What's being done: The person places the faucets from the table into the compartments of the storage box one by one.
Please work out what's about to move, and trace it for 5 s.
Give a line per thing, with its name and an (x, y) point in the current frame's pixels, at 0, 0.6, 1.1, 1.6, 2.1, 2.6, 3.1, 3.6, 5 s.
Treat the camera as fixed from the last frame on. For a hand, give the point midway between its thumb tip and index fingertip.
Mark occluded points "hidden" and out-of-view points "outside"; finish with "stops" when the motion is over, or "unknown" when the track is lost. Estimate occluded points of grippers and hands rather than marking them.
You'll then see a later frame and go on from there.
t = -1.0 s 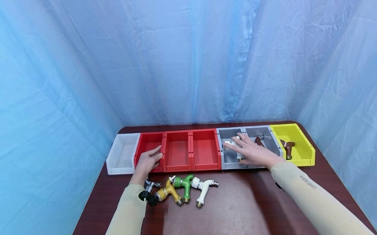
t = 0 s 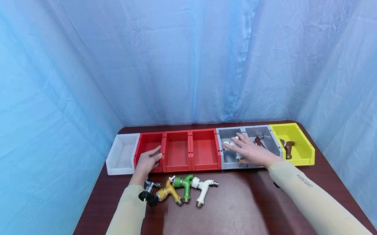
right hand: (232, 155) (232, 155) (232, 155) (232, 154) (226, 157) (217, 162) (206, 173) (198, 184) (194, 194)

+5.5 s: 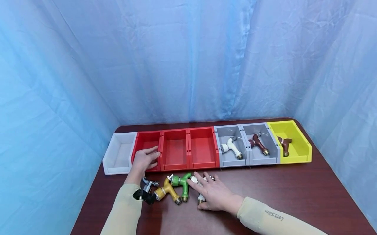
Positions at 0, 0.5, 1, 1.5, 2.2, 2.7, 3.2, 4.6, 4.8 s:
white faucet: (202, 185) (203, 185) (204, 184) (204, 180) (205, 173) (205, 169) (205, 165) (206, 151) (206, 149)
right hand: (193, 193) (196, 193) (197, 194) (199, 191) (201, 185) (201, 180) (202, 177) (202, 159) (202, 157)

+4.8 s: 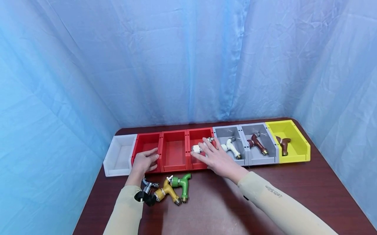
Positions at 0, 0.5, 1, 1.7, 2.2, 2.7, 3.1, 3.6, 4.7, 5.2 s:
left hand: (159, 151) (159, 151) (159, 151) (159, 151) (159, 151) (157, 153) (158, 156) (168, 169) (183, 181) (191, 188)
right hand: (201, 157) (203, 156) (203, 154) (203, 156) (215, 150) (237, 139) (247, 137) (246, 139) stops

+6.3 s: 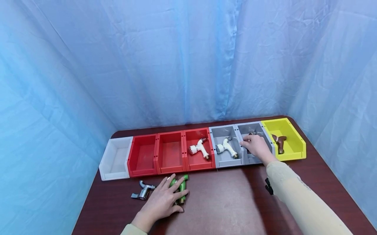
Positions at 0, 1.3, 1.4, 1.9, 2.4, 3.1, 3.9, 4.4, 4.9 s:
green faucet: (180, 185) (180, 183) (180, 182) (175, 173) (172, 165) (168, 156) (170, 149) (172, 146) (173, 146)
left hand: (188, 201) (188, 196) (187, 196) (183, 186) (179, 177) (175, 167) (177, 159) (179, 156) (180, 155)

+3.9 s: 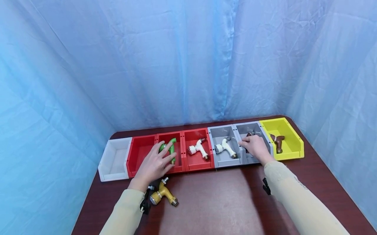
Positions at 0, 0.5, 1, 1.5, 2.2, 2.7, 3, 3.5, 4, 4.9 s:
yellow faucet: (163, 192) (163, 192) (163, 192) (163, 192) (163, 192) (163, 192) (163, 192) (163, 192) (165, 189) (166, 179)
left hand: (176, 159) (178, 156) (179, 155) (179, 157) (174, 170) (176, 182) (178, 189) (180, 197) (181, 198) (179, 192)

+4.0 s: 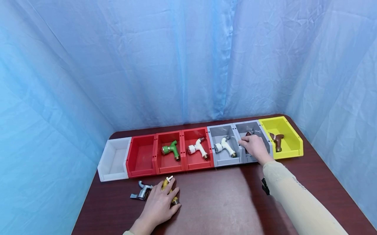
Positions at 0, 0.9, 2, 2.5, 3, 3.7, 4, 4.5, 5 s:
yellow faucet: (165, 189) (165, 179) (152, 165) (147, 160) (143, 153) (142, 148) stops
left hand: (181, 197) (179, 192) (165, 177) (160, 172) (155, 165) (153, 159) stops

